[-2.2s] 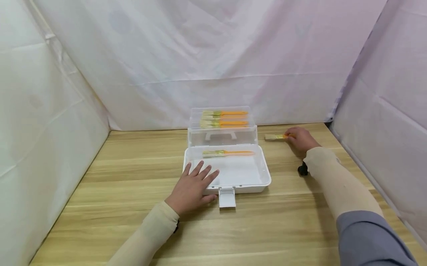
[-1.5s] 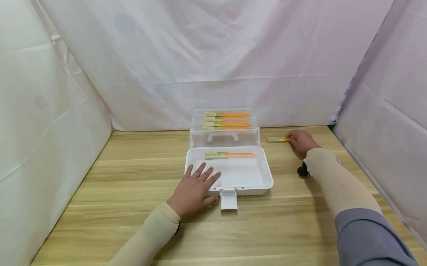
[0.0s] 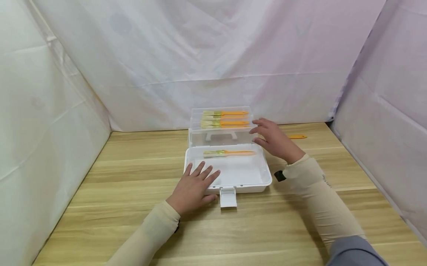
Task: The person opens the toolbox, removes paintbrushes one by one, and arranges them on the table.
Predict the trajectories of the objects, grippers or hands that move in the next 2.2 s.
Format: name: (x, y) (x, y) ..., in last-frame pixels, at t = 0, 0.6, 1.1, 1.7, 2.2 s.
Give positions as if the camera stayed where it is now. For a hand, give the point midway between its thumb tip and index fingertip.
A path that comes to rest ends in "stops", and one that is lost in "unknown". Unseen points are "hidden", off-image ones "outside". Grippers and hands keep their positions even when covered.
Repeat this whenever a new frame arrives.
right hand: (254, 139) (243, 138) (232, 145) (230, 150) (229, 151)

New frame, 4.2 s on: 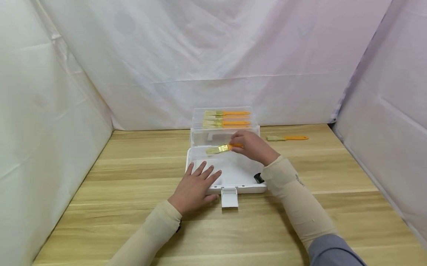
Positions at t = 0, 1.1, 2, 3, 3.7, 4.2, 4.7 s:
orange-handled paintbrush: (232, 147) (240, 142) (262, 136) (295, 146) (293, 145) stops
right hand: (231, 150) (240, 144) (264, 138) (297, 149) (295, 147) stops

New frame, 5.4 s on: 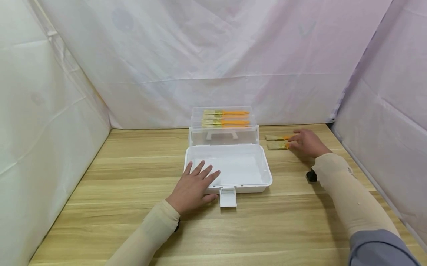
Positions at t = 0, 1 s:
right hand: (291, 144) (267, 117)

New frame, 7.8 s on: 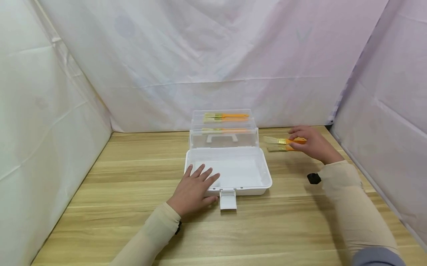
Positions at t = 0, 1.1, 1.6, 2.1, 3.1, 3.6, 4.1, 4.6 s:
orange-handled paintbrush: (291, 141) (293, 152) (293, 155) stops
right hand: (291, 144) (297, 155) (296, 157) (296, 158) (296, 158) (296, 156) (294, 145) (287, 139)

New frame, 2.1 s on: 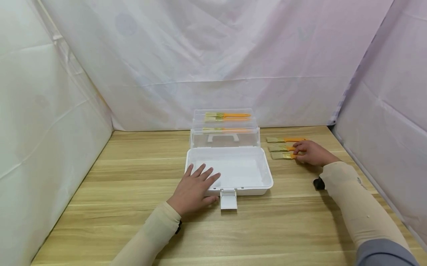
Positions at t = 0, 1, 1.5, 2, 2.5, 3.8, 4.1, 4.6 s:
right hand: (297, 158) (297, 158) (298, 156) (296, 145) (289, 139) (268, 133) (261, 131) (245, 128)

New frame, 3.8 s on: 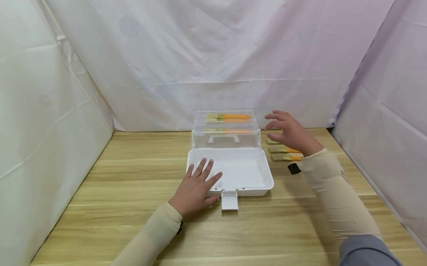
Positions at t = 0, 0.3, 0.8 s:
right hand: (269, 134) (262, 132) (246, 129)

